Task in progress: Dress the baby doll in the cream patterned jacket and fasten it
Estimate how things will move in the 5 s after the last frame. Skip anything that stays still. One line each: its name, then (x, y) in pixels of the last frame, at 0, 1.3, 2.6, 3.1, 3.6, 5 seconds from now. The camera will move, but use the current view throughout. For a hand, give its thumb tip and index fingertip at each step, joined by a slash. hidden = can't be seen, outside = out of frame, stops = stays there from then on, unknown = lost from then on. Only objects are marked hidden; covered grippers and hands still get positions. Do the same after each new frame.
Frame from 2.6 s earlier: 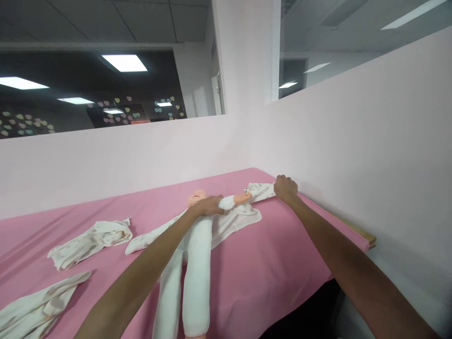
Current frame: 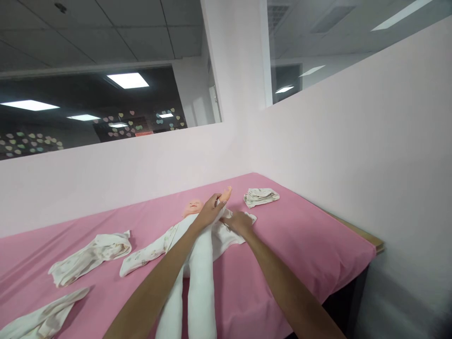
baby doll: (197, 241) (198, 240) (200, 250) hidden hidden (201, 254)
cream patterned jacket: hidden (219, 232) (217, 231) (216, 226) (206, 220) (198, 242)
left hand: (225, 200)/(225, 197) (233, 211)/(236, 203) (227, 216)/(233, 214) unknown

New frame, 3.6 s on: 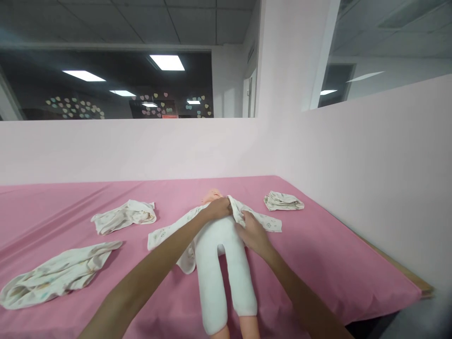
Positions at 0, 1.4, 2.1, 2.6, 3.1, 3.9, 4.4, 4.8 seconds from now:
cream patterned jacket: (230, 212) (219, 230) (216, 226) (220, 229) (218, 229) stops
right hand: (238, 222)/(238, 218) (222, 202)/(228, 205) (215, 193)/(213, 196) (216, 198)/(216, 199) (218, 198)/(218, 200) (214, 202)/(210, 203) (215, 204)/(214, 199) (217, 205)/(214, 202)

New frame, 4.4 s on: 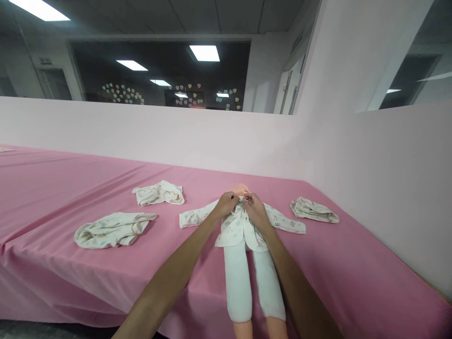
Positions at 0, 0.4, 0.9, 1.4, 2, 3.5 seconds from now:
right hand: (244, 200)/(242, 195) (246, 201)/(242, 197) (247, 206)/(247, 206) (250, 206)/(248, 205) (248, 204)/(245, 201) (246, 204)/(244, 200)

